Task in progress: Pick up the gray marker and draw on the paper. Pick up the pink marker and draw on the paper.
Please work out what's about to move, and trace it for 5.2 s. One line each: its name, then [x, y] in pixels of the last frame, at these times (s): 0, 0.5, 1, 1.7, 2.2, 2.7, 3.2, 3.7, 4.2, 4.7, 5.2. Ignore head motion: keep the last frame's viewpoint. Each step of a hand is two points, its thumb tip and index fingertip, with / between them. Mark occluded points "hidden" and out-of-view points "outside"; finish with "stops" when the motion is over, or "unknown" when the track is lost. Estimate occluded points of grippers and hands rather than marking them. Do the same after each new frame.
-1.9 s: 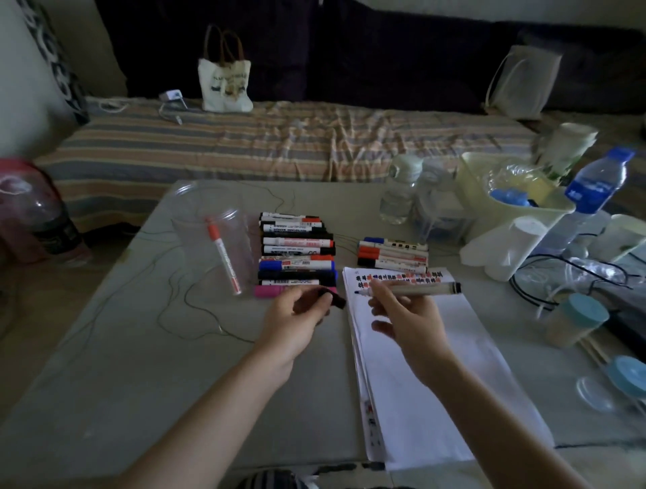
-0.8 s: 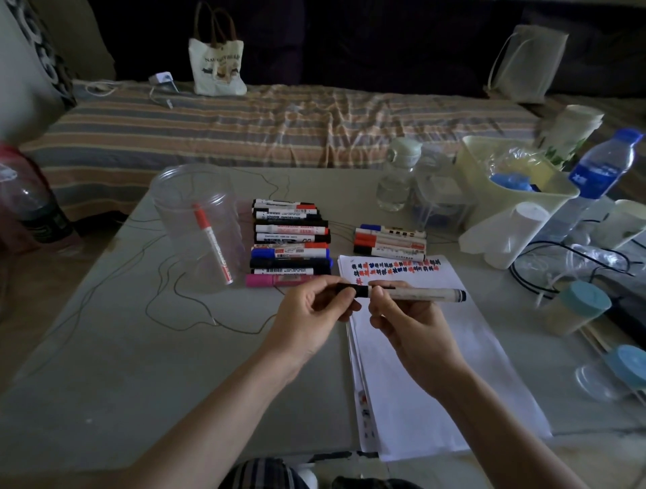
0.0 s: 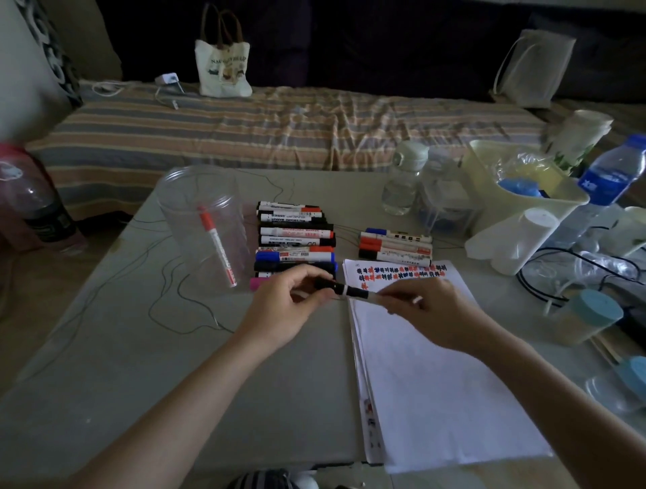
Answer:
gray marker with black cap and black label: [371, 295] [399, 243] stops
pink marker: [260, 283] [260, 283] [342, 296] [362, 307] [413, 290] [416, 259] [408, 264] [406, 265] [409, 264] [423, 255] [409, 309]
left hand: [331, 291]/[333, 276] [282, 295]/[287, 272] [334, 299]/[341, 284] [337, 280]/[344, 280] [353, 301]/[355, 287] [372, 315]/[360, 289] [372, 313]/[359, 291] [372, 314]/[359, 291] [364, 306]/[360, 291] [344, 299]/[348, 284] [314, 285]/[313, 280]
right hand: [380, 301]/[374, 301] [418, 244]/[422, 237] [348, 291]/[344, 285] [360, 316]/[363, 317] [411, 292]/[396, 274] [387, 258]/[386, 260] [381, 268]/[383, 275] [379, 270]/[380, 276] [381, 268]/[381, 276] [396, 251]/[393, 264] [382, 298]/[376, 303]

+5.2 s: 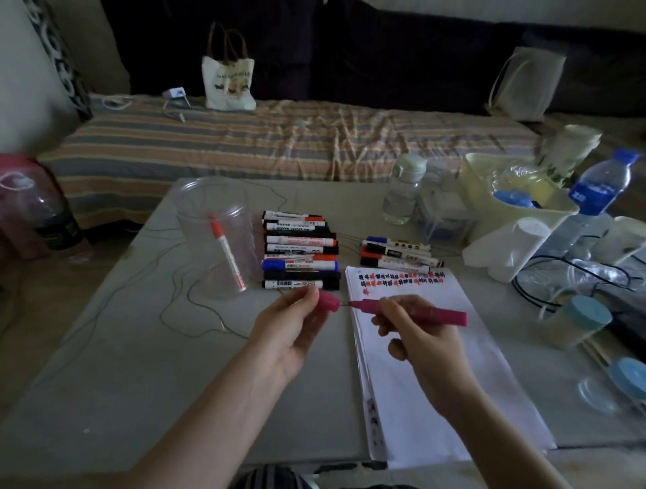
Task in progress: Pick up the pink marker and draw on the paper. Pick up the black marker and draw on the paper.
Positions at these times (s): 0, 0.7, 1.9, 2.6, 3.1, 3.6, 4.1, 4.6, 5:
pink marker: [409, 312] [405, 312] [375, 307] [399, 269] [399, 245] stops
all-black marker: [301, 275] [301, 275] [301, 275] [301, 275] [301, 275] [301, 275] [323, 279] [371, 306] [401, 321]
left hand: [320, 291]/[318, 286] [348, 296]/[347, 293] [332, 303]/[325, 286] [319, 300]/[313, 274] [284, 300]/[290, 282] [271, 292]/[285, 269] [308, 291]/[307, 275] [352, 285]/[361, 278] [327, 265]/[332, 266]
right hand: [383, 302]/[378, 307] [388, 308]/[381, 308] [399, 318]/[393, 309] [414, 277]/[410, 269] [417, 246]/[412, 242] [331, 292]/[329, 274] [341, 282]/[346, 274] [364, 306]/[359, 323] [391, 320]/[386, 318]

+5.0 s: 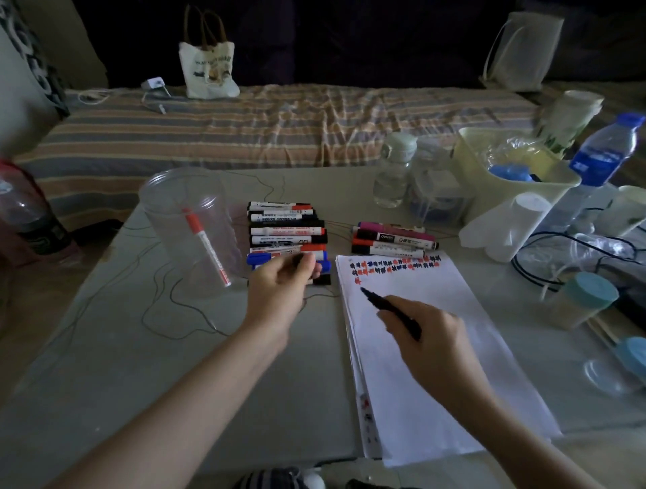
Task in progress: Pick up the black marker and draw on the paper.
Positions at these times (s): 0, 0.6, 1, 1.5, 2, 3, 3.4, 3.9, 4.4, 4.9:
all-black marker: [392, 312] [396, 259] [406, 262] [391, 252] [391, 253] [392, 253] [414, 245] [409, 293] [393, 298] [359, 302]
left hand: [312, 255]/[317, 256] [359, 303]/[348, 289] [365, 313]/[352, 281] [367, 313]/[352, 285] [366, 313]/[351, 285] [359, 303]/[347, 284] [336, 303]/[335, 296] [327, 295]/[329, 290] [346, 301]/[339, 299] [321, 301]/[317, 291]
right hand: [382, 310]/[377, 309] [411, 264]/[406, 235] [381, 258]/[382, 256] [369, 264]/[372, 271] [371, 265]/[374, 270] [369, 267]/[373, 269] [383, 253]/[384, 255] [379, 285]/[370, 296] [372, 293]/[366, 301] [398, 291]/[375, 300]

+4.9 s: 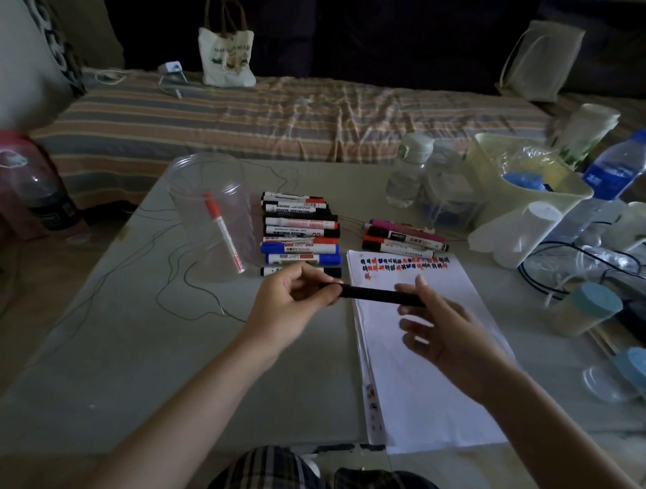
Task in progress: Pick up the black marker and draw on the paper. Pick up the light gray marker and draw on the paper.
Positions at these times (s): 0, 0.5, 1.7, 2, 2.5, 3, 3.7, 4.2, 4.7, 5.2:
all-black marker: [376, 294] [420, 221] [419, 228] stops
light gray marker with black cap and barcode: [293, 270] [293, 270] [356, 310] [389, 280] [371, 322] [399, 299] [430, 258] [414, 258] stops
left hand: [336, 292]/[332, 282] [300, 286]/[305, 263] [331, 273]/[334, 261] [349, 292]/[355, 299] [340, 278]/[351, 272] [336, 282]/[339, 275] [370, 305]/[364, 283] stops
right hand: [412, 287]/[388, 294] [433, 224]/[429, 219] [352, 307]/[350, 316] [368, 286]/[366, 286] [364, 306]/[345, 321] [392, 299]/[381, 280] [404, 254]/[400, 262] [384, 259]/[385, 277] stops

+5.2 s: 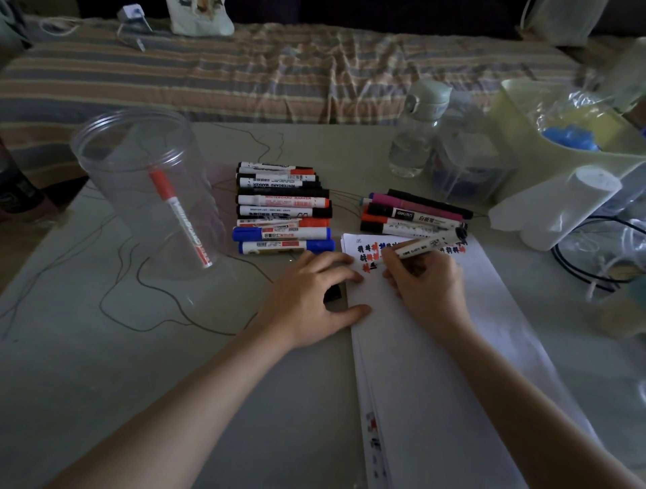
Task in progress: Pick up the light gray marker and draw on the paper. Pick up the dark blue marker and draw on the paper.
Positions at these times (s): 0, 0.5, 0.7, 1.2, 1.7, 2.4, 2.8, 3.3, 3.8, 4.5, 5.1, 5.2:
light gray marker with black cap and barcode: [424, 245] [427, 245] [439, 241] [462, 284] [421, 305] [353, 273] [198, 218] [146, 153] [183, 225] stops
white marker with dark blue cap: [281, 233] [281, 233] [281, 233] [281, 233] [281, 233] [281, 233] [281, 233] [281, 233] [281, 233] [325, 288] [394, 332] [416, 344]
left hand: [369, 307]/[362, 276] [363, 299]/[360, 275] [347, 293]/[349, 274] [312, 283]/[309, 275] [336, 296]/[338, 287] [276, 262]/[278, 247] [112, 188]/[63, 170] [55, 74]/[27, 65] [253, 270]/[255, 257] [260, 276]/[264, 270] [303, 255]/[321, 258] [284, 243]/[297, 246]
right hand: [387, 247]/[387, 267] [390, 250]/[389, 266] [403, 238]/[399, 257] [417, 284]/[408, 281] [393, 303]/[380, 310] [389, 274]/[365, 291] [214, 272]/[221, 269] [278, 249]/[274, 253] [303, 236]/[305, 217] [330, 298]/[323, 286] [384, 338]/[386, 344] [403, 347]/[400, 337]

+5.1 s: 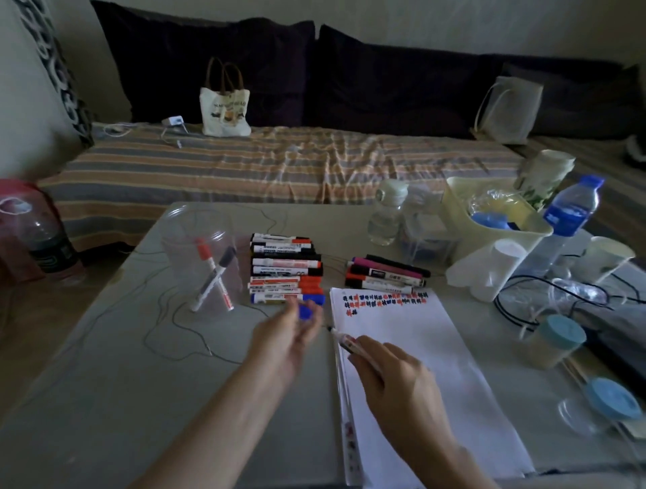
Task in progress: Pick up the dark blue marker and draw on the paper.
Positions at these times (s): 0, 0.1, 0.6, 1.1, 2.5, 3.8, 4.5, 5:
white marker with dark blue cap: [361, 352] [379, 363] [389, 301] [395, 291] [392, 292] [393, 321] [365, 329] [390, 275]
left hand: [300, 299]/[313, 303] [287, 291]/[296, 294] [344, 325]/[344, 313] [343, 324]/[339, 311] [343, 324]/[338, 310] [330, 328]/[330, 321] [328, 328]/[333, 313] [278, 310]/[285, 285]
right hand: [354, 355]/[356, 361] [370, 366]/[367, 358] [396, 304]/[391, 279] [369, 293]/[371, 298] [367, 300]/[371, 308] [371, 314]/[362, 324] [393, 318]/[368, 330] [398, 277]/[399, 265]

